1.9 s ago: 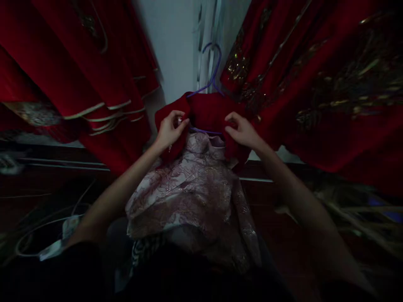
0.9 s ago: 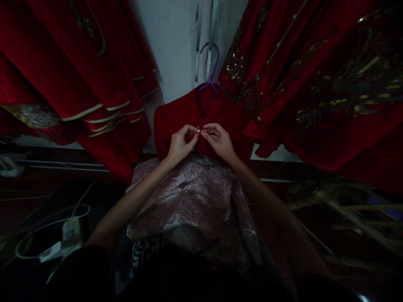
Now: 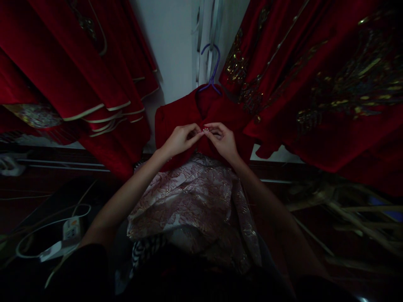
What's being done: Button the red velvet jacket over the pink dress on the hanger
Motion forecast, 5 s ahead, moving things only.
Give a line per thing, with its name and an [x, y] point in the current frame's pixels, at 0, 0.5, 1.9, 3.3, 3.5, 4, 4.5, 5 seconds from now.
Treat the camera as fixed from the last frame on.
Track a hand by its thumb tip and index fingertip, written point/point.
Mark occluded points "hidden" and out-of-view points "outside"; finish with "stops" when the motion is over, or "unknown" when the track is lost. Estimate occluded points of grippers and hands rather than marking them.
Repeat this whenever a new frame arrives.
red velvet jacket: [204, 122] [204, 123] [203, 125] [204, 129] stops
left hand: [203, 134]/[202, 136] [202, 138]/[202, 138] [214, 160]/[213, 159] [201, 142]/[198, 139] [196, 140]/[192, 141] [188, 139]/[187, 141] [183, 143]/[179, 136] [182, 140]/[182, 140]
right hand: [205, 132]/[205, 127] [203, 134]/[207, 127] [214, 131]/[217, 119] [224, 120]/[227, 116] [211, 130]/[211, 129] [194, 146]/[196, 143] [198, 139]/[202, 137] [189, 144]/[189, 142]

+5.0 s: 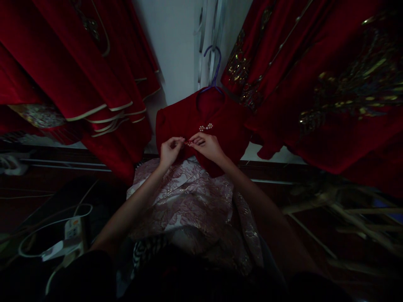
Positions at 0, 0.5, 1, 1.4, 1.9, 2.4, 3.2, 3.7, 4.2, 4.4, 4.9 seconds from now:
left hand: [184, 140]/[184, 140] [186, 143]/[185, 141] [185, 143]/[185, 141] [186, 147]/[185, 143] [186, 158]/[179, 150] [184, 163]/[184, 165] [197, 171]/[194, 168] [194, 169]/[192, 164] stops
right hand: [191, 145]/[190, 143] [189, 142]/[188, 141] [187, 143]/[188, 141] [187, 145]/[188, 138] [200, 169]/[199, 162] [217, 164]/[216, 160] [199, 173]/[197, 163] [197, 167]/[194, 164] stops

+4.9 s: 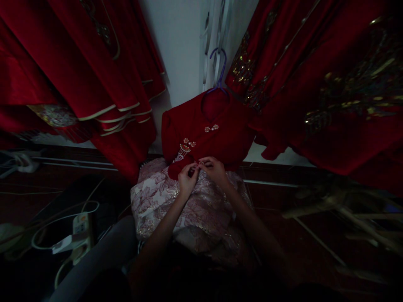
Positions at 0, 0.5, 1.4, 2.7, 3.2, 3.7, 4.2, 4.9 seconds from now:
left hand: [198, 168]/[197, 164] [198, 168]/[197, 165] [199, 168]/[196, 166] [191, 145]/[193, 146] [191, 141]/[193, 142] [198, 138]/[200, 146] [214, 133]/[214, 130] [214, 128]/[215, 129]
right hand: [200, 165]/[200, 161] [200, 166]/[200, 161] [213, 159]/[212, 156] [207, 170]/[207, 163] [208, 170]/[208, 163] [211, 174]/[210, 168] [213, 178]/[213, 171] [215, 145]/[215, 139]

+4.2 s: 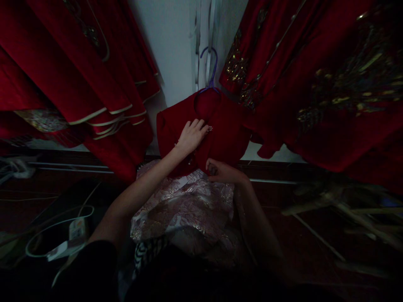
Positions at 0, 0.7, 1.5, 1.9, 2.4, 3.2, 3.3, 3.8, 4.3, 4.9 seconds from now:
red velvet jacket: [204, 133] [205, 135] [206, 113] [207, 112] [206, 125] [172, 152] stops
pink brocade dress: [189, 206] [189, 206] [189, 206] [189, 206] [189, 206] [194, 190] [194, 190] [193, 195] stops
left hand: [208, 133]/[208, 130] [207, 128]/[209, 129] [166, 116]/[165, 100] [160, 110]/[159, 106] [168, 138]/[159, 140] [174, 110]/[174, 115] [168, 113]/[167, 120] [198, 133]/[196, 135] [201, 146]/[200, 146] [196, 144]/[195, 145]
right hand: [208, 179]/[208, 172] [208, 146]/[208, 139] [234, 110]/[239, 106] [245, 105]/[242, 111] [243, 108]/[247, 120] [254, 109]/[251, 110] [262, 111]/[258, 113] [242, 134]/[241, 135] [258, 139]/[256, 139] [263, 134]/[261, 135]

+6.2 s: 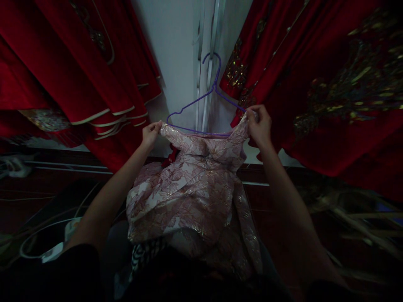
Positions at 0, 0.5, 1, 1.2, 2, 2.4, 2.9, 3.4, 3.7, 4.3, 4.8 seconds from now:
red velvet jacket: [173, 154] [173, 154] [173, 154] [173, 154] [166, 153] [161, 141] [161, 142] [177, 135] [175, 134] [168, 135] [168, 134]
left hand: [162, 122]/[163, 125] [161, 121]/[163, 124] [182, 114]/[182, 116] [165, 116]/[169, 122] [165, 149]/[163, 152] [167, 105]/[166, 112] [164, 110]/[160, 112] [200, 91]/[197, 93] [189, 94]/[189, 96] [180, 94]/[182, 102] [179, 93]/[185, 101]
right hand: [249, 109]/[247, 111] [249, 110]/[248, 111] [250, 110]/[248, 112] [248, 111]/[247, 112] [245, 111]/[244, 114] [247, 112]/[245, 113] [248, 112]/[247, 110] [242, 115]/[242, 116] [228, 111]/[230, 123] [205, 132]/[197, 133] [200, 131]/[198, 133]

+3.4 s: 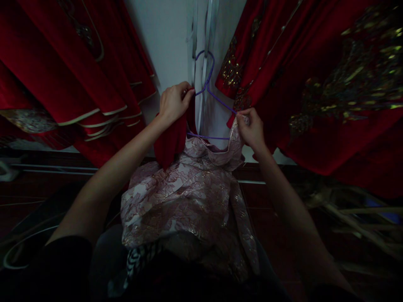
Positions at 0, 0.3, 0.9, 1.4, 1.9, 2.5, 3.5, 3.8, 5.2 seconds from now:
red velvet jacket: [171, 136] [170, 135] [163, 136] [163, 135] [185, 128] [191, 124] [200, 126] [201, 127] [210, 128]
left hand: [195, 91]/[192, 92] [184, 93]/[184, 95] [174, 94]/[177, 102] [174, 92]/[180, 101] [177, 91]/[177, 100] [173, 93]/[175, 101] [166, 110]/[166, 107] [167, 110]/[167, 106] [167, 113]/[165, 111]
right hand: [238, 115]/[238, 116] [224, 111]/[225, 123] [200, 133]/[193, 133] [196, 131]/[194, 133] [215, 115]/[215, 109] [232, 106]/[231, 105] [273, 117]/[267, 112] [278, 111]/[275, 107] [222, 129]/[220, 136]

